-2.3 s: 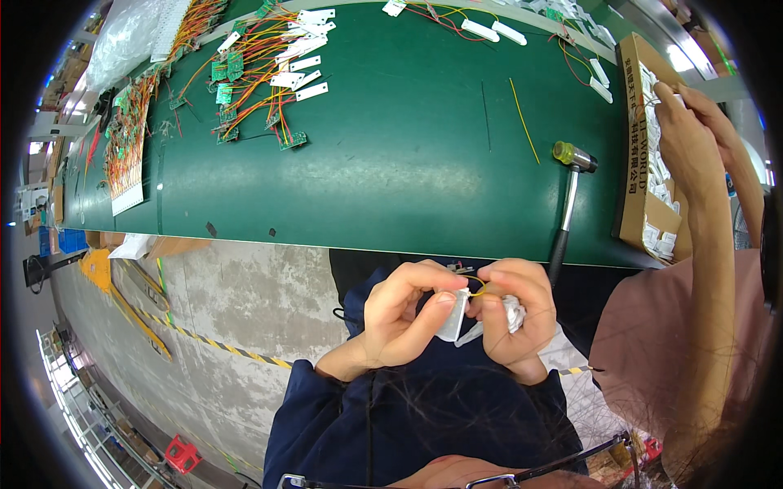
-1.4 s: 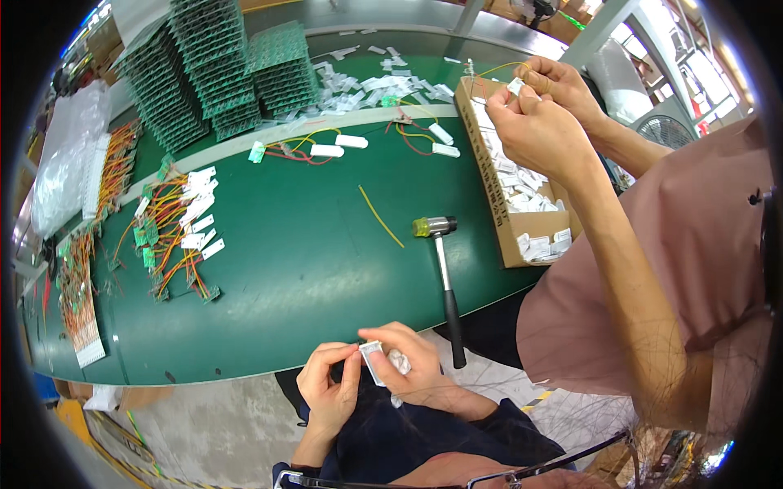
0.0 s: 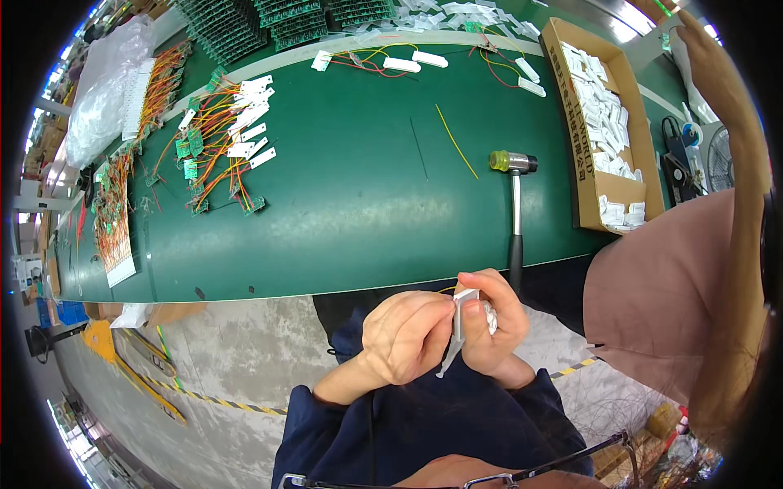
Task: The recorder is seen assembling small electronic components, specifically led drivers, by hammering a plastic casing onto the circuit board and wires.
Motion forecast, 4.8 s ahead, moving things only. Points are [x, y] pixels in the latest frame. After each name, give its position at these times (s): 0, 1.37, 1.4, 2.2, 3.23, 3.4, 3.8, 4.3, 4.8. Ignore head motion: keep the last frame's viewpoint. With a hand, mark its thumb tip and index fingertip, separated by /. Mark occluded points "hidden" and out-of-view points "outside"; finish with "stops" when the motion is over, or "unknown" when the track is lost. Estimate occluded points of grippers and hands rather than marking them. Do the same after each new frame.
white plastic casing with wired circuit board: [464, 311] [461, 310] [459, 311] [454, 312] [446, 304] [447, 303] [425, 285] [381, 246] [384, 216]
bunch of translucent white plastic covers: [488, 318] [495, 319] [496, 321] [493, 319] [485, 307] [484, 306] [462, 293] [416, 280] [415, 248]
left hand: [445, 307]/[448, 299] [437, 308]/[440, 301] [435, 307]/[436, 299] [430, 309]/[426, 301] [428, 303]/[425, 297] [422, 300]/[418, 291] [417, 293]/[418, 256] [377, 249]/[375, 228] [380, 230]/[386, 208]
right hand: [460, 301]/[458, 275] [468, 297]/[458, 271] [469, 296]/[459, 268] [462, 296]/[445, 274] [453, 288]/[439, 269] [452, 292]/[446, 272] [430, 279]/[424, 264] [395, 252]/[389, 232] [392, 229]/[392, 214]

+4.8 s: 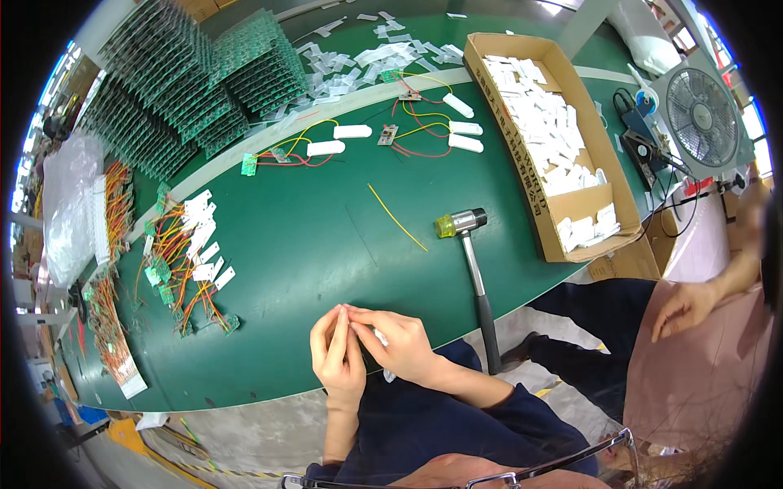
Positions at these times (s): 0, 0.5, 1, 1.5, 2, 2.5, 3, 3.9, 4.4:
white plastic casing with wired circuit board: [346, 315] [346, 311] [342, 316] [355, 328] [370, 341] [372, 352] [369, 338] [365, 329] [362, 332]
bunch of translucent white plastic covers: [382, 339] [376, 330] [373, 337] [379, 337] [408, 348] [413, 360] [401, 349] [390, 334] [388, 333]
left hand: [347, 328]/[346, 308] [349, 324]/[347, 302] [344, 332]/[344, 313] [344, 331]/[343, 312] [378, 351]/[360, 335] [380, 361]/[363, 346] [373, 349]/[360, 332] [364, 342]/[355, 315] [347, 346]/[325, 311]
right hand: [356, 326]/[352, 313] [356, 322]/[356, 312] [354, 328]/[356, 323] [358, 327]/[360, 322] [377, 346]/[375, 340] [381, 360]/[382, 354] [375, 347]/[379, 341] [368, 332]/[371, 323] [366, 334]/[368, 323]

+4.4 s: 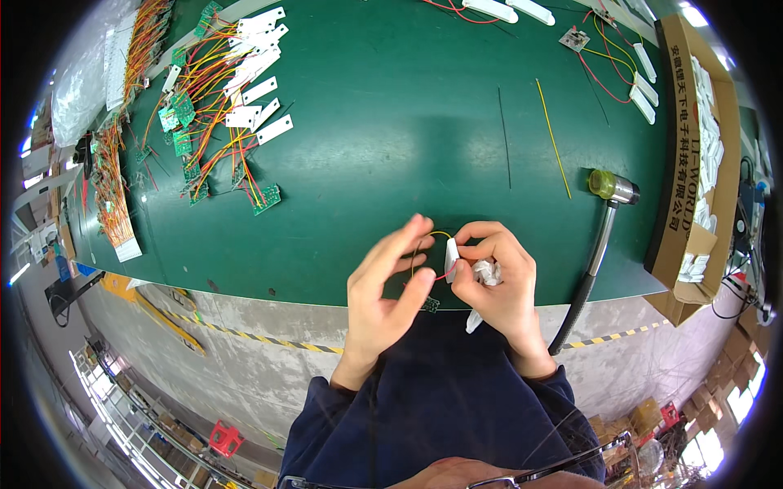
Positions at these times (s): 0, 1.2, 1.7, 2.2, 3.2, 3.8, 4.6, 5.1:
white plastic casing with wired circuit board: [451, 258] [437, 245] [438, 229] [449, 222] [475, 243] [479, 249] [472, 257] [472, 263]
bunch of translucent white plastic covers: [486, 274] [450, 273] hidden hidden [495, 253] [495, 260] [495, 276] [495, 285]
left hand: [428, 272]/[417, 217] [433, 246]/[436, 218] [439, 229]/[445, 214] [446, 225]/[453, 208] [470, 248]/[480, 231] [473, 247]/[475, 240] [466, 257]/[476, 241] [458, 261]/[468, 245]
right hand: [454, 262]/[467, 253] [432, 263]/[440, 234] [440, 248]/[446, 226] [447, 238]/[449, 206] [476, 265]/[481, 235] [480, 264]/[477, 243] [478, 268]/[480, 257] [473, 276]/[480, 261]

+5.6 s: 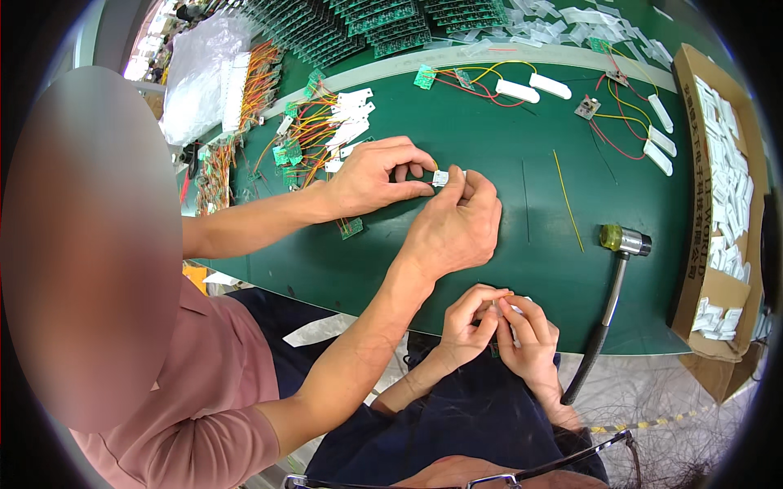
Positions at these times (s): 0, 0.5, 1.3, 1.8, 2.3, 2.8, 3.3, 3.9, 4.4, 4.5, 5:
white plastic casing with wired circuit board: [499, 307] [510, 310] stops
bunch of translucent white plastic covers: [515, 331] [524, 339] stops
left hand: [494, 305]/[503, 292] [500, 308]/[510, 294] [502, 314]/[513, 298] stops
right hand: [501, 315]/[504, 305] [508, 317]/[511, 305] [511, 324]/[511, 310] stops

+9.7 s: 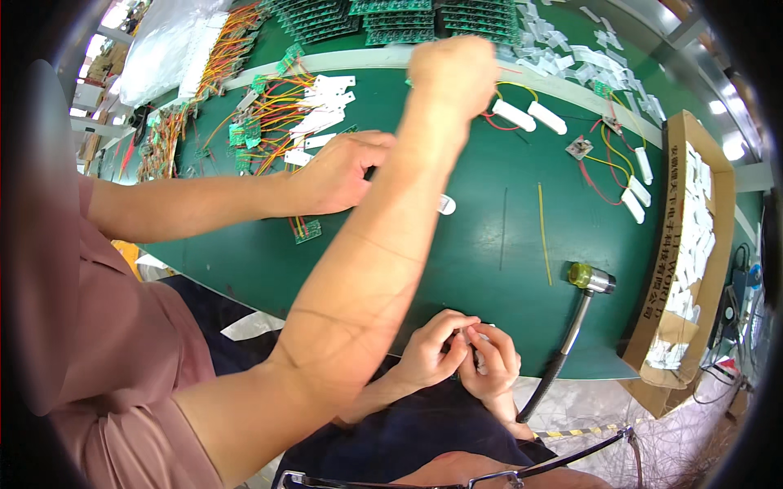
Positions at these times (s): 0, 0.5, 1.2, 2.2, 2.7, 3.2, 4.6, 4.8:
left hand: [461, 334]/[474, 321] [460, 331]/[472, 321] [454, 218]/[454, 223] [443, 231]/[452, 225] [438, 224]/[450, 219] [444, 232]/[452, 223] [538, 312]/[549, 298] [458, 337]/[472, 325]

